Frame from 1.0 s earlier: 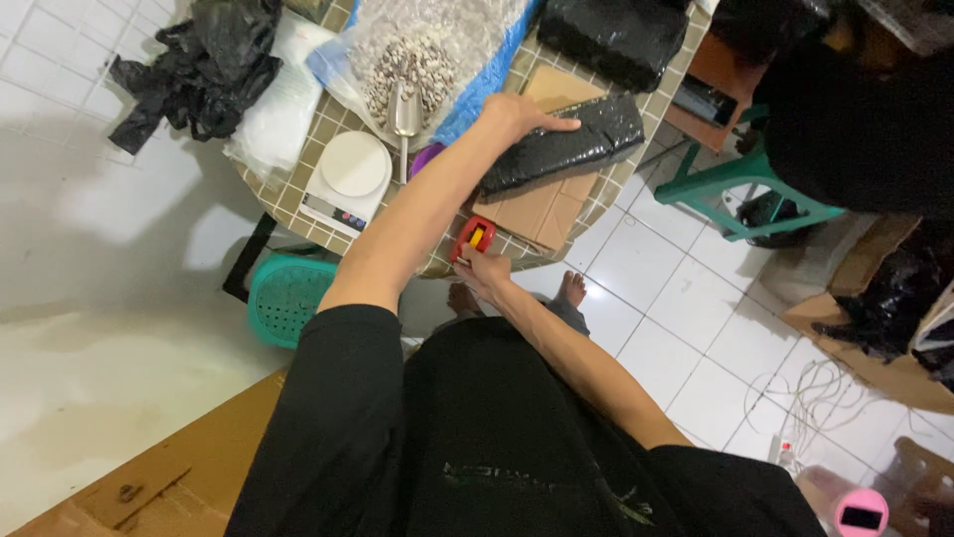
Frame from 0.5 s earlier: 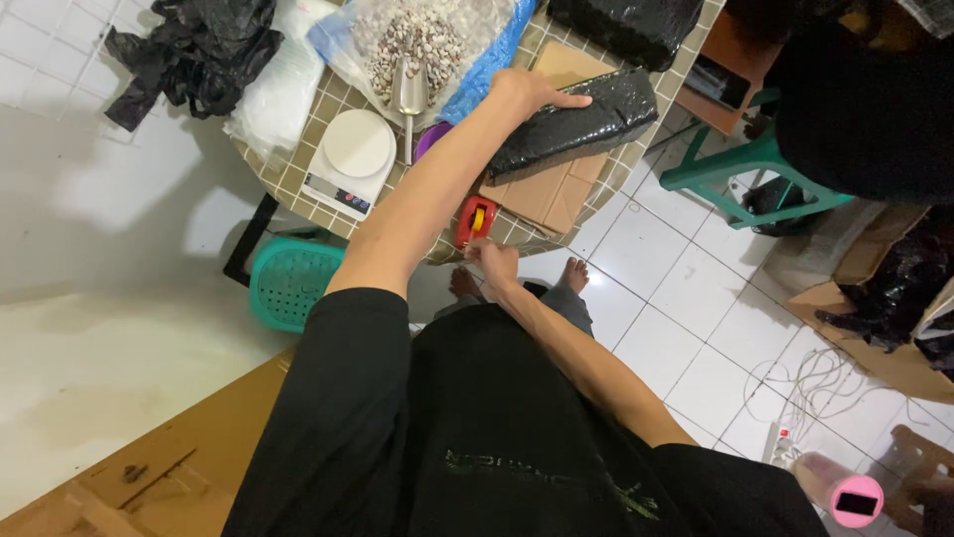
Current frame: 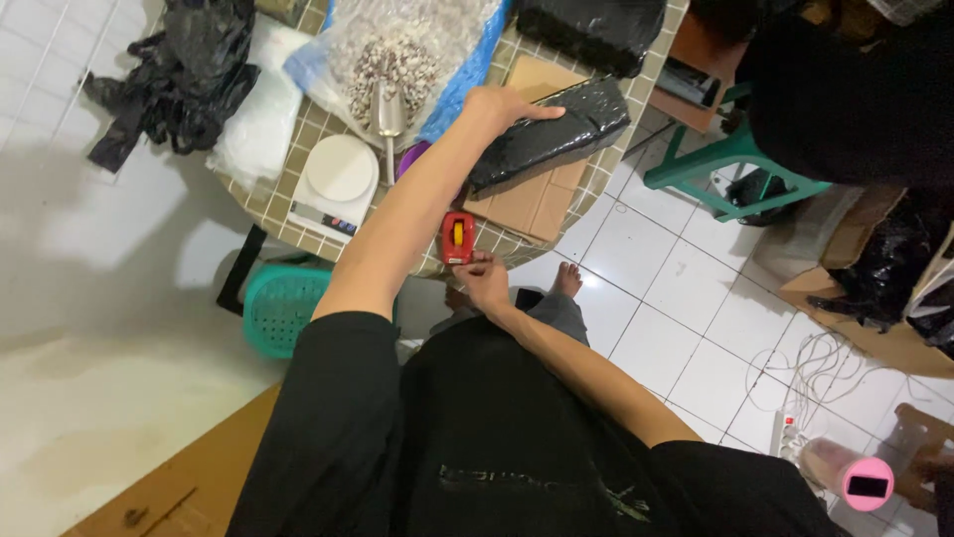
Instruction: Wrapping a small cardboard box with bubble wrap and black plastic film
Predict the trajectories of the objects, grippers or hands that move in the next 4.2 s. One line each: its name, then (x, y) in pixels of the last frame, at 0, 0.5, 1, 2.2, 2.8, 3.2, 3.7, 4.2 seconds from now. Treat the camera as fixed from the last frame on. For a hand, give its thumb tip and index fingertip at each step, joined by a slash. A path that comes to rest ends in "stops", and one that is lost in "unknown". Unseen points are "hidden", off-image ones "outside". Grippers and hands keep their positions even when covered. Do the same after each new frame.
left hand: (488, 125)/(559, 105) (482, 121)/(562, 114) (487, 126)/(559, 115) (489, 123)/(558, 115) (485, 127)/(559, 117) (481, 131)/(561, 116) (489, 126)/(559, 106) (479, 145)/(554, 108)
right hand: (456, 266)/(474, 258) (466, 261)/(465, 262) (605, 120)/(607, 102) (574, 95)/(577, 92) (565, 79)/(575, 75) (594, 175)/(581, 179) (454, 253)/(454, 258) (452, 264)/(460, 263)

